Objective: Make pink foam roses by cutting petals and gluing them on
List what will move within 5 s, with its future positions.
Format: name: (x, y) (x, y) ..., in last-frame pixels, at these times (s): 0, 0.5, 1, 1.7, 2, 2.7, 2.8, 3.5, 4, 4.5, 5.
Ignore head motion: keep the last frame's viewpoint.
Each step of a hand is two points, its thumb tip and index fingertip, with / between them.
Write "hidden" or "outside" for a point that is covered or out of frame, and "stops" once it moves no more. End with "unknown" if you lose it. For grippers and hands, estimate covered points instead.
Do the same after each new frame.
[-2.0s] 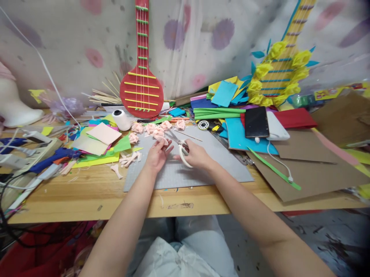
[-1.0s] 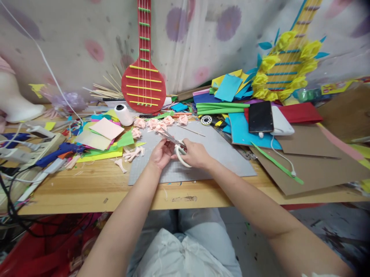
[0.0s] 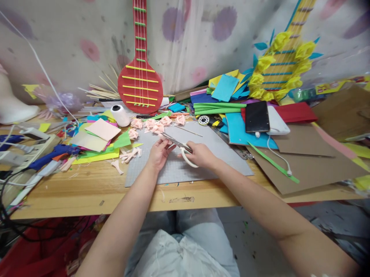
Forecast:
white-handled scissors: (184, 150) (186, 151) (183, 149) (182, 150) (182, 151) (181, 150) (181, 150) (181, 136) (181, 136) (181, 136) (180, 143)
left hand: (169, 139)/(168, 140) (172, 141)/(170, 141) (172, 141)/(170, 142) (170, 142)/(167, 144) (170, 143)/(167, 145) (171, 144)/(168, 145) (171, 144)/(169, 145) (172, 141)/(171, 141) (169, 139)/(167, 140) (167, 140)/(168, 139) (171, 148)/(170, 133)
right hand: (179, 154)/(186, 152) (182, 156)/(189, 154) (178, 155)/(186, 152) (176, 155)/(185, 156) (176, 156)/(185, 157) (173, 154)/(183, 157) (173, 154)/(184, 157) (168, 144)/(177, 140) (170, 143)/(176, 139) (168, 140)/(174, 138) (172, 148)/(172, 147)

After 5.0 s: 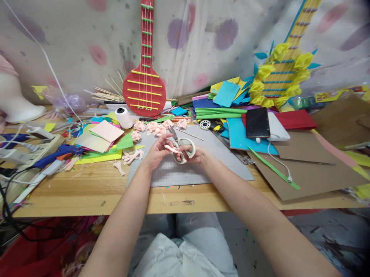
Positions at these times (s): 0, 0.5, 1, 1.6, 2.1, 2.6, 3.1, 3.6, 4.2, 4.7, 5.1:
white-handled scissors: (182, 146) (185, 140) (184, 139) (183, 145) (183, 151) (183, 151) (183, 151) (186, 151) stops
pink foam petal piece: (170, 147) (170, 145) (171, 145) (169, 144) (166, 142) (165, 142) (164, 142) (165, 142) (168, 144) (171, 147) (171, 148)
left hand: (173, 151)/(173, 136) (171, 147)/(168, 138) (173, 145)/(170, 146) (169, 141)/(167, 143) (167, 141)/(165, 141) (167, 140)/(164, 142) (167, 140)/(164, 141) (169, 141)/(167, 143) (172, 144)/(170, 146) (175, 147)/(172, 147) (174, 147)/(171, 148)
right hand: (174, 150)/(174, 150) (173, 150)/(177, 144) (173, 146)/(179, 141) (172, 148)/(180, 145) (177, 159)/(185, 153) (176, 158)/(184, 152) (176, 157)/(185, 153) (180, 157)/(188, 155) stops

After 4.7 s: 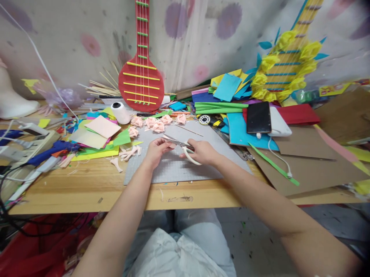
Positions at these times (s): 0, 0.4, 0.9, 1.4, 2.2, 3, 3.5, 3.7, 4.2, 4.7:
white-handled scissors: (187, 149) (186, 149) (190, 143) (184, 133) (180, 136) (182, 145) (179, 145) (180, 146) (180, 146) (185, 131)
pink foam petal piece: (169, 143) (169, 144) (167, 141) (168, 140) (172, 147) (161, 137) (161, 139) (161, 139) (162, 139) (170, 140)
left hand: (173, 143)/(170, 144) (172, 143)/(169, 144) (170, 140)/(169, 141) (168, 138)/(166, 139) (175, 149)/(174, 148) (163, 135)/(161, 136) (164, 136)/(162, 138) (164, 136)/(162, 138) (164, 136)/(164, 137) (172, 139)/(169, 142)
right hand: (180, 155)/(188, 150) (180, 154)/(188, 150) (179, 144)/(186, 145) (169, 139)/(178, 136) (174, 149)/(177, 144) (172, 149)/(180, 153) (169, 149)/(177, 152) (169, 147)/(178, 152) (171, 148)/(181, 153) (174, 140)/(180, 137)

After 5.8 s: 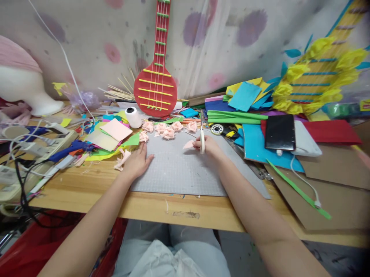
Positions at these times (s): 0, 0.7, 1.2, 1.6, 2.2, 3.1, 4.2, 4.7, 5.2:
white-handled scissors: (202, 137) (195, 138) (221, 143) (216, 141) (219, 143) stops
blue hot glue gun: (74, 149) (74, 149) (74, 149) (74, 149) (74, 149) (74, 149) (74, 149) (62, 138) (49, 126)
pink foam rose: (143, 137) (143, 137) (143, 137) (143, 137) (142, 134) (141, 130) (147, 127) stops
left hand: (153, 155)/(148, 145) (184, 146)/(177, 142) (181, 147)/(180, 142) (182, 146)/(184, 139) (152, 140)/(153, 130) (142, 133)/(139, 131) (147, 131)/(146, 125) unknown
right hand: (192, 145)/(196, 142) (184, 143)/(190, 140) (222, 148)/(225, 149) (219, 146)/(221, 141) (194, 136)/(194, 135) (176, 129)/(174, 123) (188, 134)/(188, 126) (191, 138)/(191, 132) (189, 140)/(188, 134)

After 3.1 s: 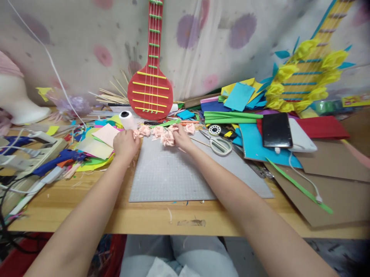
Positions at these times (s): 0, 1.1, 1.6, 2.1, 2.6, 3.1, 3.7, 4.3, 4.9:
blue hot glue gun: (62, 158) (62, 158) (46, 147) (29, 135) (135, 128) (188, 144) (195, 148) (204, 143) (194, 148)
pink foam rose: (136, 134) (144, 131) stops
pile of pink foam scraps: (116, 168) (116, 168) (116, 168) (116, 168) (116, 168) (116, 168) (116, 168) (121, 168) (106, 172)
left hand: (138, 137)/(134, 135) (144, 135)/(142, 129) unknown
right hand: (173, 132)/(171, 126) (186, 136)/(186, 128) (190, 140)/(189, 134) (188, 142)/(187, 136) (157, 158)/(153, 151) (181, 151)/(177, 149) (189, 157)/(186, 162) (197, 148)/(198, 152) (193, 157)/(195, 157)

